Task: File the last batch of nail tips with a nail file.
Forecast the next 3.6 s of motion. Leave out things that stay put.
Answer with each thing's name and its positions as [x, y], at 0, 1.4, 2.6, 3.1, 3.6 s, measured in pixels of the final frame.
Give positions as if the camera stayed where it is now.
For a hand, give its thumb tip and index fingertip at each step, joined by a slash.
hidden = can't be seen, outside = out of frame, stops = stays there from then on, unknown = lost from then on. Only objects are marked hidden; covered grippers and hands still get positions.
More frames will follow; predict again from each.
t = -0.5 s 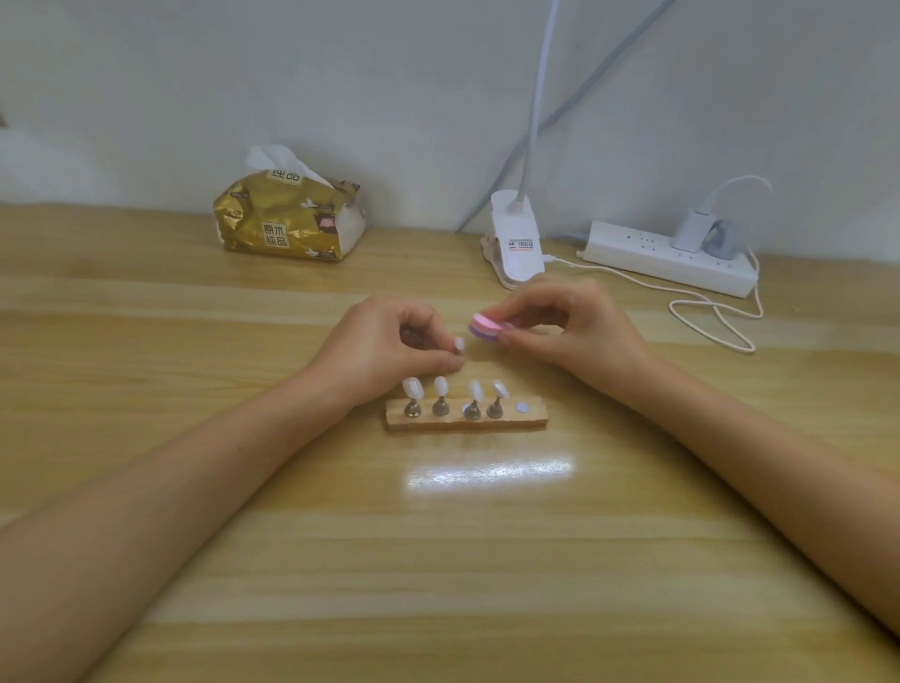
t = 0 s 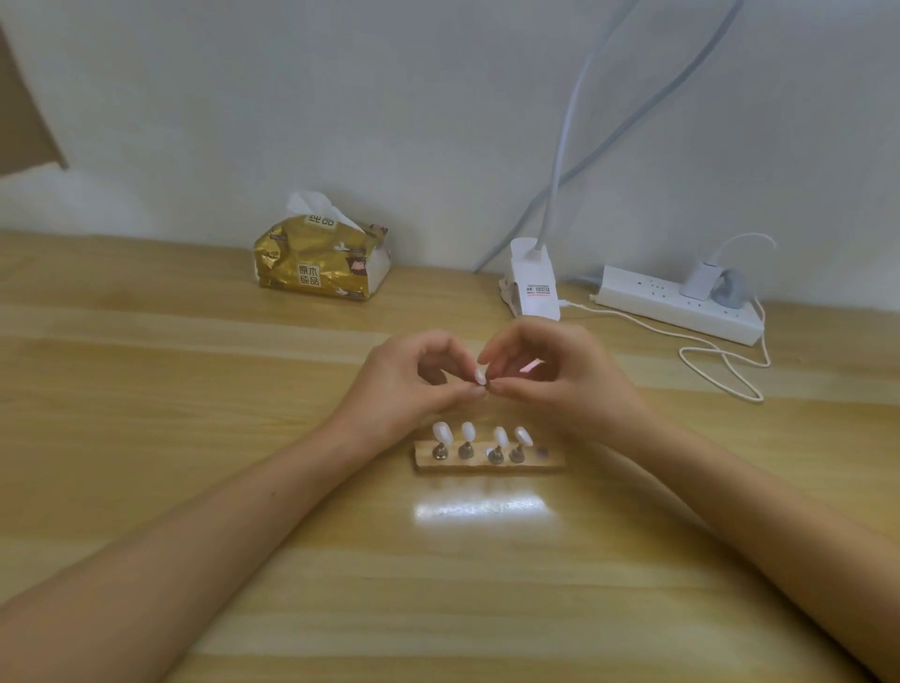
wooden nail tip display stand: [488, 456] [500, 452] outside outside outside
white nail tip on metal holder: [481, 376] [564, 444] hidden hidden hidden
left hand: [484, 394]/[473, 381] [453, 473]/[454, 439] [836, 422]/[840, 396] stops
right hand: [490, 388]/[485, 370] [553, 464]/[545, 435] outside outside outside

